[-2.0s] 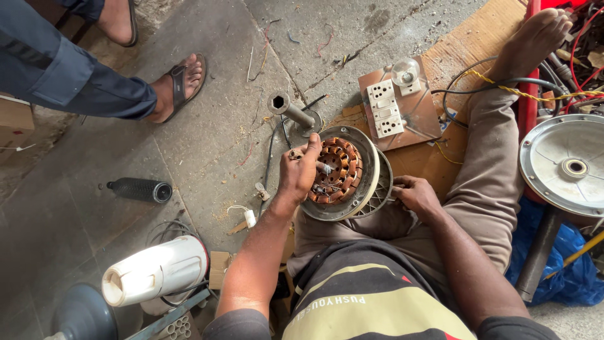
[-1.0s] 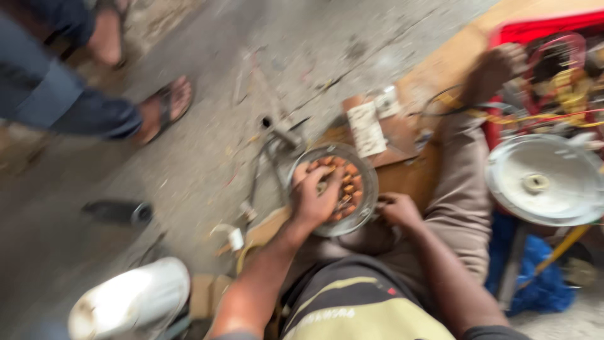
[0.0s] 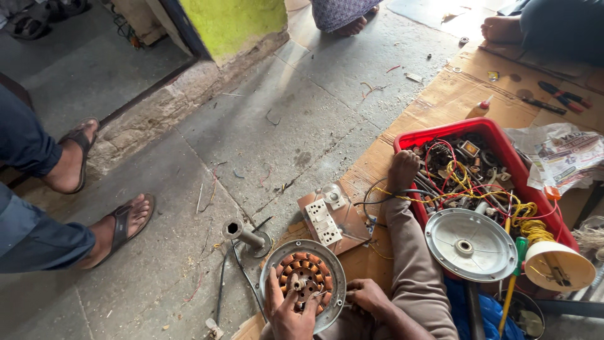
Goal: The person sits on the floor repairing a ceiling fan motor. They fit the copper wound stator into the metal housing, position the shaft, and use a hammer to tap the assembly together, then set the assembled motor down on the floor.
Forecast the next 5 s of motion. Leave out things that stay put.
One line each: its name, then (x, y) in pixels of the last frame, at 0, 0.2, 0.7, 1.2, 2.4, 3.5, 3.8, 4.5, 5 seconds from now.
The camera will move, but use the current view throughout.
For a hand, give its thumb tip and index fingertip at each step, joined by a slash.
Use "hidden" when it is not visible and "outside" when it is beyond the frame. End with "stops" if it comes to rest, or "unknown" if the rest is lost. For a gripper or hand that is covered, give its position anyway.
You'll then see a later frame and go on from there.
small yellow screwdriver: hidden hidden hidden hidden (351, 280) (358, 281) (354, 277) (354, 279) (361, 270)
right hand: (341, 293)/(337, 290) (341, 293)/(338, 289) (340, 292)/(337, 289) (342, 295)/(344, 287) (342, 284)/(339, 268) (341, 277)/(340, 275) (352, 261)/(345, 268) (355, 264)/(351, 266) (366, 256)/(360, 257)

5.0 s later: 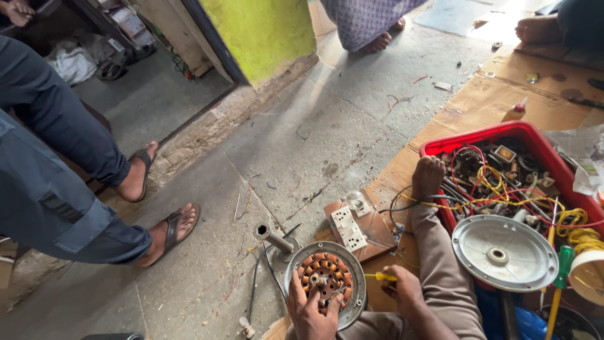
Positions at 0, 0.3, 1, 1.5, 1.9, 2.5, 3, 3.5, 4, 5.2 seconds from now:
right hand: (386, 261)/(381, 263) (382, 263)/(378, 266) (384, 262)/(378, 263) (379, 268)/(375, 270) (378, 265)/(375, 267) (376, 268)/(375, 271) (376, 265)/(374, 267) (375, 264)/(374, 267) (372, 271)/(373, 276) (372, 270)/(371, 273)

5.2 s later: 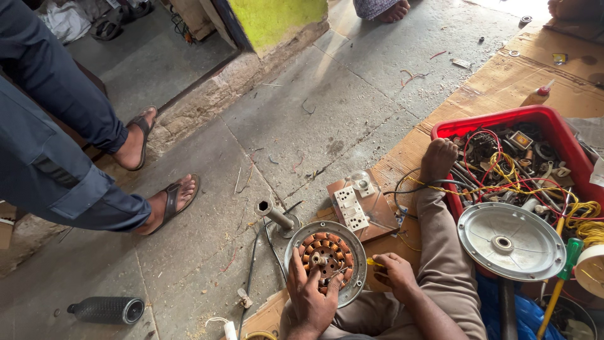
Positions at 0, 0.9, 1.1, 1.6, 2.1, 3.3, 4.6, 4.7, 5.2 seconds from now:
left hand: (340, 277)/(321, 259) (341, 275)/(322, 260) (341, 275)/(323, 261) (340, 273)/(322, 255) (355, 293)/(319, 263) (319, 282)/(305, 270) (361, 333)/(345, 287) (364, 330)/(349, 287) (339, 315)/(336, 308)

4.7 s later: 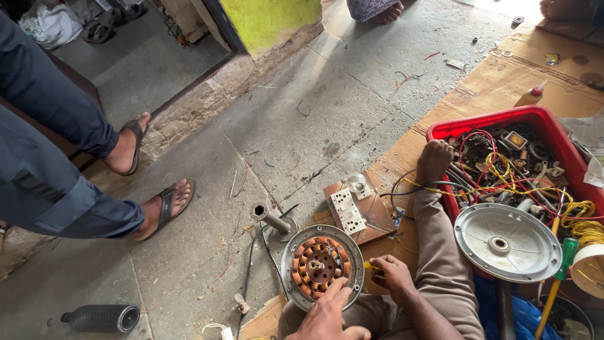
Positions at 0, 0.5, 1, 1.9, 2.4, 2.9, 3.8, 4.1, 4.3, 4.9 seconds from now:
left hand: (364, 335)/(348, 291) (338, 320)/(334, 313) (321, 331)/(294, 287) (333, 322)/(311, 266) (333, 320)/(306, 261) (332, 306)/(291, 252) (317, 302)/(294, 265) (316, 298)/(276, 259) (318, 297)/(277, 260) (322, 296)/(282, 263)

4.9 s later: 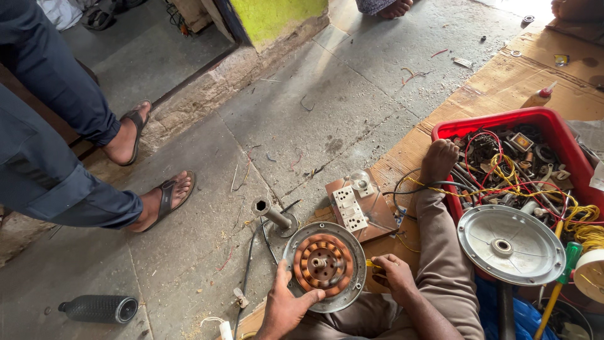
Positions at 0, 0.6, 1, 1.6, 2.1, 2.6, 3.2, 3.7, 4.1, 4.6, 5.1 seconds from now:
fan motor with copper stator in metal housing: (324, 266) (324, 266) (324, 266) (323, 267) (322, 266) (312, 271) (302, 280) (298, 285) (318, 269) (315, 265) (295, 258)
round silver motor cover: (510, 246) (510, 246) (510, 246) (510, 246) (510, 246) (501, 250) (537, 184) (511, 179) stops
hammer with dark handle: (506, 301) (506, 301) (506, 301) (506, 301) (506, 301) (506, 301) (506, 301) (506, 301) (526, 297) (446, 288) (414, 268)
left hand: (321, 294)/(282, 259) (320, 293)/(280, 259) (322, 294)/(281, 258) (320, 296)/(285, 260) (317, 297)/(292, 260) (300, 303)/(290, 275) (263, 308)/(256, 291) (266, 316)/(267, 304) (277, 298)/(266, 283) (327, 230)/(326, 249) (314, 229)/(313, 243)
right hand: (372, 255)/(370, 257) (372, 256)/(370, 258) (372, 255)/(371, 258) (377, 249)/(376, 246) (366, 265)/(375, 254) (534, 280)/(562, 287) (547, 207)/(545, 198) (522, 254)/(524, 255) (504, 253)/(511, 259) (429, 264)/(429, 252) (421, 284)/(412, 263)

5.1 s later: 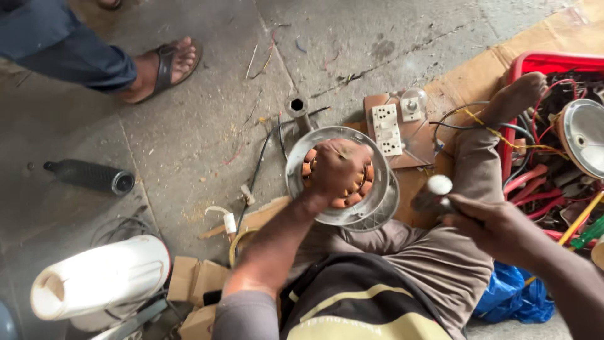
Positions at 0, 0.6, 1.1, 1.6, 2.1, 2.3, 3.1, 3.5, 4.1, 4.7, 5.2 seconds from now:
fan motor with copper stator in metal housing: (337, 175) (350, 164) (343, 177) (337, 173) (340, 171) (343, 174) (344, 174) (347, 178) (349, 178) (351, 181) (324, 172)
hammer with dark handle: (462, 212) (458, 221) (458, 222) (455, 218) (449, 209) (487, 189) (440, 194) (514, 183) (478, 201) (453, 206) (475, 251)
left hand: (369, 148)/(361, 163) (371, 142)/(372, 155) (373, 150)/(362, 163) (379, 151)/(367, 145) (378, 142)/(370, 157) (373, 144)/(365, 159) (382, 155)/(374, 163) (381, 155)/(375, 165) (388, 154)/(376, 167) (389, 158)/(381, 168) (292, 131)/(284, 153)
right hand: (457, 225)/(453, 203) (464, 232)/(460, 233) (449, 236)/(447, 212) (446, 223)/(445, 212) (440, 225)/(438, 218) (482, 202)/(478, 191) (437, 211)/(437, 206) (530, 176)/(517, 171) (473, 180)/(466, 184) (440, 211)/(434, 190) (455, 221)/(448, 209)

